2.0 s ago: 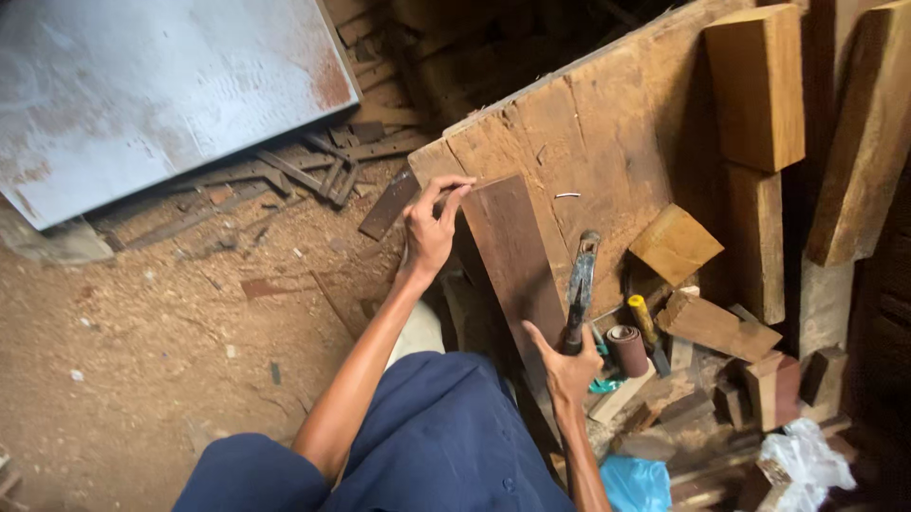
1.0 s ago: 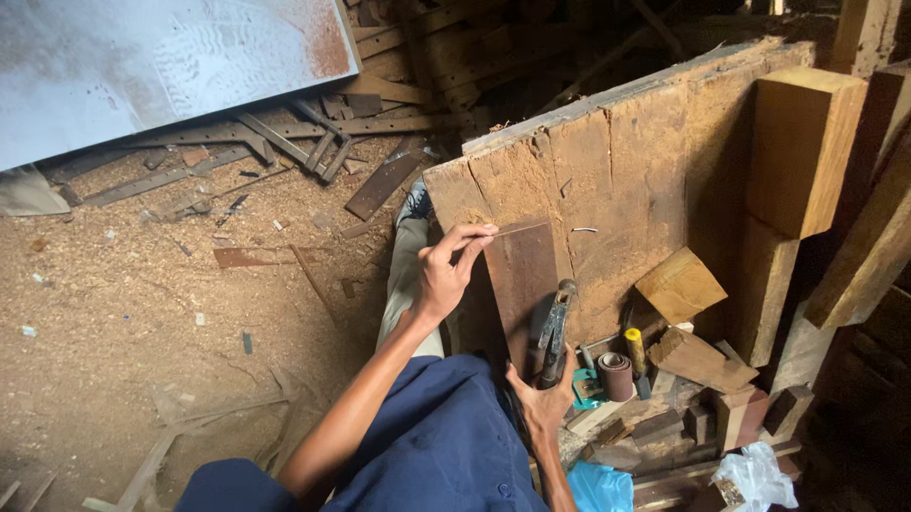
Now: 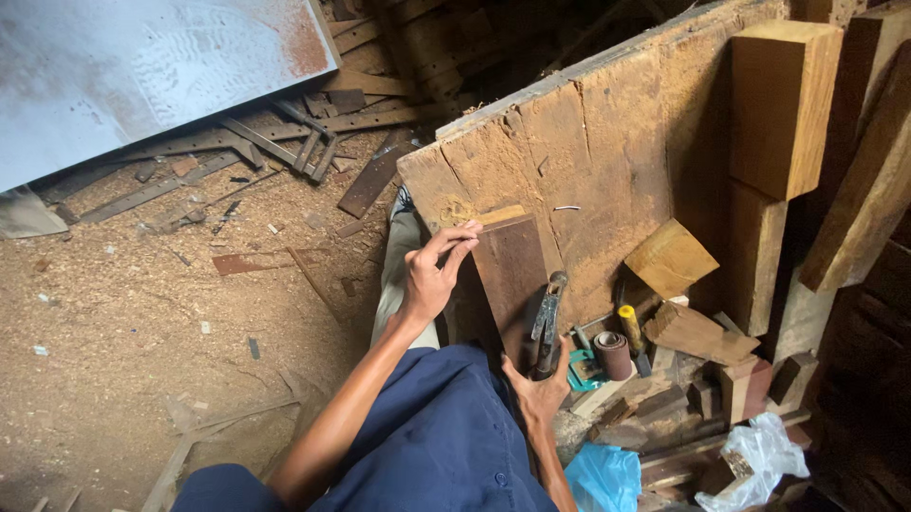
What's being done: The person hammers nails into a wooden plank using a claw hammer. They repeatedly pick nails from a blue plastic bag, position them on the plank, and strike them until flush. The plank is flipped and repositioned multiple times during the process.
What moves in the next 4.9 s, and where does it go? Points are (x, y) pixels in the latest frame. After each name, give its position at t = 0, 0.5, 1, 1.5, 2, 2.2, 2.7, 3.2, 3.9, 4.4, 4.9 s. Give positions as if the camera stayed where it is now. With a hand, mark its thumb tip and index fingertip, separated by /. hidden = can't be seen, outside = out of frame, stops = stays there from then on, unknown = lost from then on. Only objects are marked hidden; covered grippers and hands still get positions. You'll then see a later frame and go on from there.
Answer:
claw hammer: (547, 324) (544, 327) (544, 325) (546, 325) (545, 326) (549, 328) (564, 310) (561, 297) stops
dark brown wooden plank: (518, 302) (519, 302) (520, 301) (521, 302) (520, 303) (523, 302) (527, 319) stops
left hand: (471, 245)/(472, 235) (485, 250)/(487, 242) (503, 251)/(503, 242) (505, 250)/(505, 242) (505, 251)/(506, 244) (502, 248)/(507, 243) (499, 250)/(505, 247) (507, 247)/(510, 243) (505, 244)/(508, 241) (500, 246)/(506, 242) (513, 244)/(520, 231)
right hand: (507, 358)/(563, 336) (505, 360)/(560, 336) (507, 359)/(561, 336) (508, 359)/(560, 336) (507, 361)/(561, 337) (510, 363)/(568, 338) (549, 363)/(556, 379) (543, 354)/(550, 375) stops

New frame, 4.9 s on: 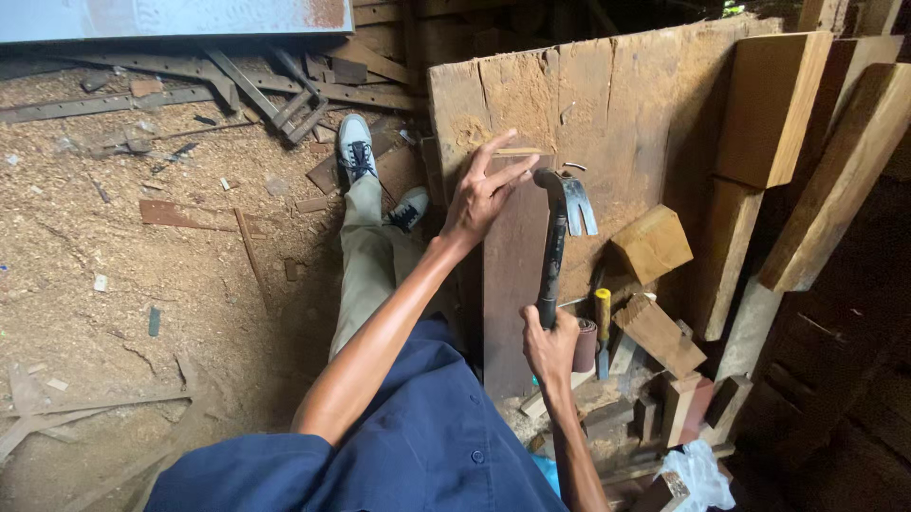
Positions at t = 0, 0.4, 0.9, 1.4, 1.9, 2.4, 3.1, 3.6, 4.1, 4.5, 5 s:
claw hammer: (554, 245) (547, 243) (551, 243) (545, 244) (556, 239) (558, 235) (736, 300) (778, 314) (736, 350) (594, 243) (591, 218)
left hand: (522, 179)/(534, 161) (517, 180)/(531, 159) (526, 231)/(491, 144) (528, 231)/(496, 148) (526, 224)/(495, 143) (524, 229)/(496, 146) (521, 229)/(488, 147) (524, 230)/(489, 147) (526, 229)/(493, 147) (523, 222)/(491, 142) (526, 230)/(492, 149)
right hand: (529, 308)/(530, 331) (527, 305)/(531, 328) (525, 304)/(528, 327) (523, 306)/(524, 326) (529, 305)/(531, 326) (530, 304)/(531, 321) (584, 319)/(588, 346) (605, 324)/(612, 353) (602, 322)/(604, 349) (546, 321)/(543, 327) (564, 291)/(562, 313)

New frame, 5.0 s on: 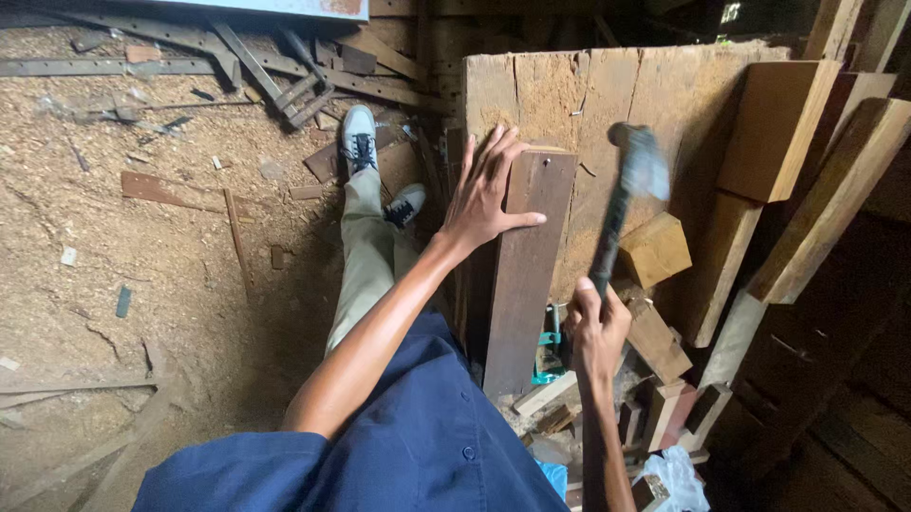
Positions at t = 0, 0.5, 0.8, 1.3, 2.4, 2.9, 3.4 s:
claw hammer: (615, 216) (609, 208) (583, 203) (581, 209) (564, 213) (571, 214) (586, 195)
right hand: (584, 284)/(580, 306) (573, 266)/(603, 273) (564, 258)/(596, 262) (559, 262)/(591, 267) (533, 272)/(553, 263) (547, 275)/(575, 261) (585, 268)/(609, 252)

